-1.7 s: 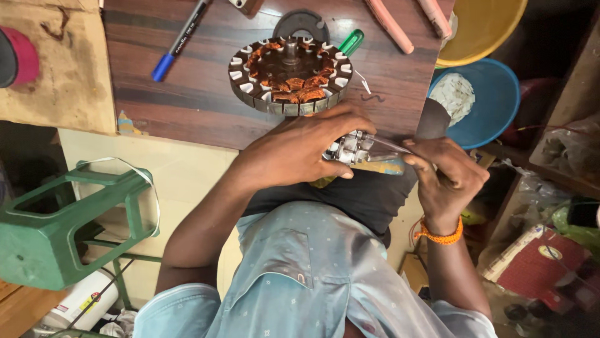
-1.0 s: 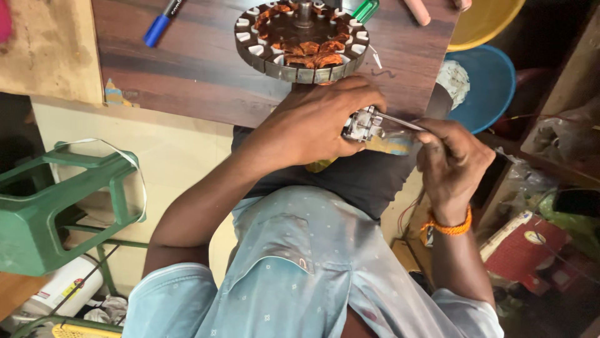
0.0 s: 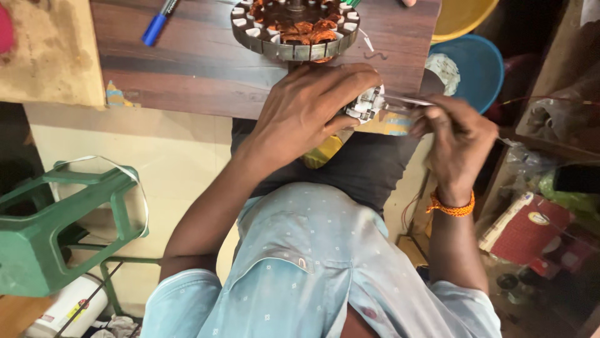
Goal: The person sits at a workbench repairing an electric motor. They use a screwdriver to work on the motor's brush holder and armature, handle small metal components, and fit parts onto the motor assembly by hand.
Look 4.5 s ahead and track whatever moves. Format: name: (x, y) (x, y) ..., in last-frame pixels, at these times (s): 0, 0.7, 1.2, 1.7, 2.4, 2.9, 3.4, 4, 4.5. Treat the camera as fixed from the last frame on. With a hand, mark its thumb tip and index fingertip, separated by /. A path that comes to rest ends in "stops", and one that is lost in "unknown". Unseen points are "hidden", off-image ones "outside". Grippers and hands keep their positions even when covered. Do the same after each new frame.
white and metal brush holder assembly: (367, 103) (365, 105) (369, 103) (390, 106) (377, 96) (352, 88) (351, 88) (368, 86) (369, 91)
L-shaped metal hex key: (409, 100) (394, 123) (400, 121) (405, 119) (429, 59) (381, 26) stops
left hand: (356, 126)/(375, 75) (352, 124)/(373, 77) (355, 120)/(374, 78) (354, 103)/(367, 81) (364, 117)/(372, 73) (352, 110)/(335, 84) (340, 108)/(349, 66) (341, 106)/(380, 83) (296, 112)/(290, 110)
right hand: (430, 106)/(426, 103) (411, 131)/(414, 125) (413, 119)/(423, 114) (430, 123)/(430, 127) (448, 73)/(446, 79) (428, 104)/(419, 99) (414, 132)/(408, 127) (424, 128)/(416, 122) (404, 138)/(418, 125)

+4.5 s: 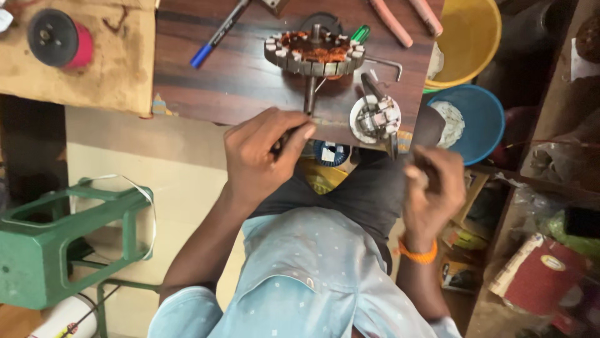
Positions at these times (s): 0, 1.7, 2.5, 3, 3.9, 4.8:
left hand: (308, 127)/(303, 124) (288, 111)/(283, 109) (320, 90)/(316, 40) (324, 76)/(318, 40) (340, 68)/(323, 41) (330, 42)/(335, 33)
right hand: (407, 161)/(420, 150) outside (340, 95)/(344, 82) (355, 93)/(358, 96) (350, 12)/(356, 15) (333, 88)/(342, 90)

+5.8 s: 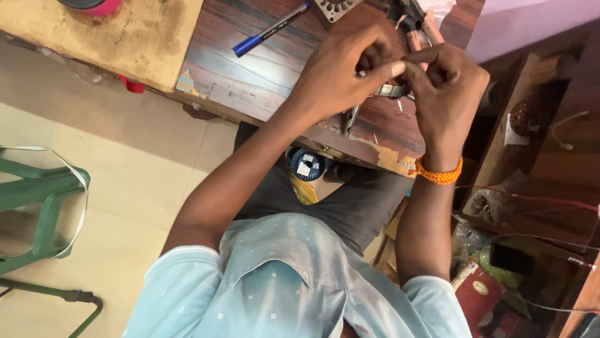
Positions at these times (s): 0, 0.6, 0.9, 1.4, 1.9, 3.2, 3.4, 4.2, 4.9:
round stator with copper windings and shaft: (386, 89) (370, 79) (388, 84) (383, 87) (392, 89) (378, 85) (377, 81) (369, 78) (377, 84)
left hand: (398, 79)/(389, 58) (371, 71)/(378, 65) (382, 94)/(387, 71) (386, 104)/(388, 71) (402, 66)/(401, 47) (381, 101)/(379, 69) (393, 89)/(371, 67) (368, 77)/(380, 70) (370, 102)/(381, 72)
right hand: (409, 65)/(413, 63) (372, 98)/(381, 98) (375, 117)/(376, 112) (408, 85)/(417, 87) (411, 49)/(424, 54) (405, 74)/(409, 73) (403, 67)/(408, 64) (362, 104)/(367, 100) (397, 115)/(400, 111)

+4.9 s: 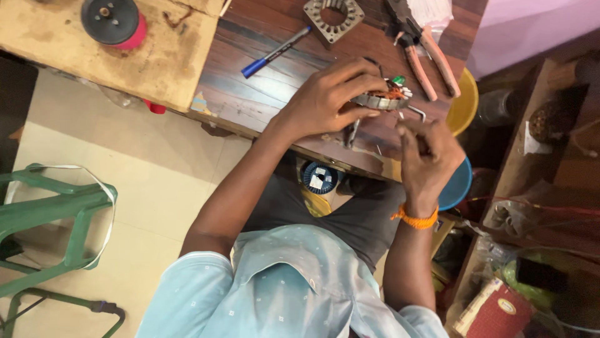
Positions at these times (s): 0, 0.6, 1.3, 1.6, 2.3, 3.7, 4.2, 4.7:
round stator with copper windings and shaft: (379, 98) (389, 101) (379, 96) (384, 96) (393, 101) (385, 99) stops
left hand: (373, 115)/(382, 87) (393, 88)/(392, 64) (374, 87)/(379, 82) (379, 117)/(379, 82) (399, 92)/(379, 77) (375, 96)/(377, 86) (382, 119)/(384, 82) (386, 118)/(383, 83)
right hand: (402, 127)/(404, 123) (401, 67)/(409, 67) (369, 120)/(377, 123) (385, 133)/(389, 131) (409, 70)/(419, 70) (376, 131)/(383, 133) (401, 131)/(405, 128) (408, 85)/(414, 80)

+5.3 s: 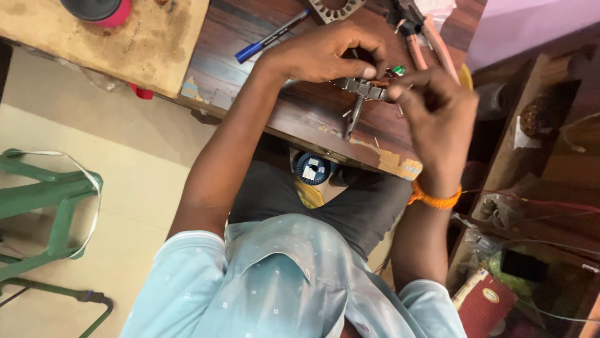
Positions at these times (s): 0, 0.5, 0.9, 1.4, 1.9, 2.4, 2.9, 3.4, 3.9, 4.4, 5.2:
round stator with copper windings and shaft: (369, 87) (378, 87) (385, 89) (381, 89) (378, 88) (379, 84) (385, 90) (382, 90) (371, 87) (381, 89) (381, 92)
left hand: (375, 78)/(380, 68) (377, 83)/(382, 73) (380, 108)/(378, 71) (384, 105)/(379, 71) (386, 73)/(393, 69) (378, 75)/(384, 72) (382, 108)/(381, 73) (393, 97)/(374, 70) (371, 79)/(378, 71) (375, 113)/(386, 79) (380, 107)/(382, 75)
right hand: (391, 89)/(400, 88) (368, 114)/(372, 113) (408, 124)/(413, 119) (409, 69)/(414, 65) (399, 72)/(410, 75) (378, 107)/(385, 109) (412, 116)/(416, 114) (409, 63)/(415, 61) (381, 101)/(390, 99) (370, 131)/(375, 129) (405, 86)/(409, 85)

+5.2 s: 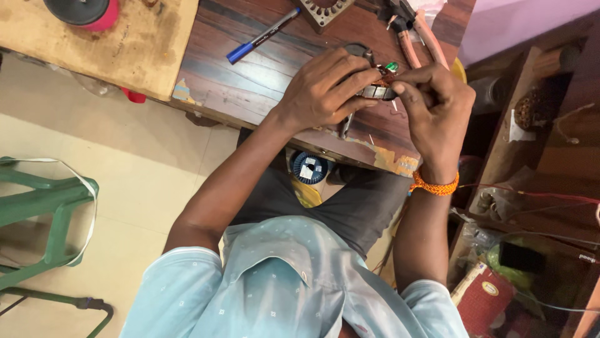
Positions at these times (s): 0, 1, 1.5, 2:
round stator with copper windings and shaft: (375, 89) (365, 82) (376, 86) (376, 89)
left hand: (375, 104)/(376, 72) (363, 77)/(369, 69) (375, 108)/(377, 72) (374, 105)/(375, 75)
right hand: (399, 82)/(403, 82) (363, 104)/(372, 102) (386, 126)/(388, 124) (398, 69)/(405, 67)

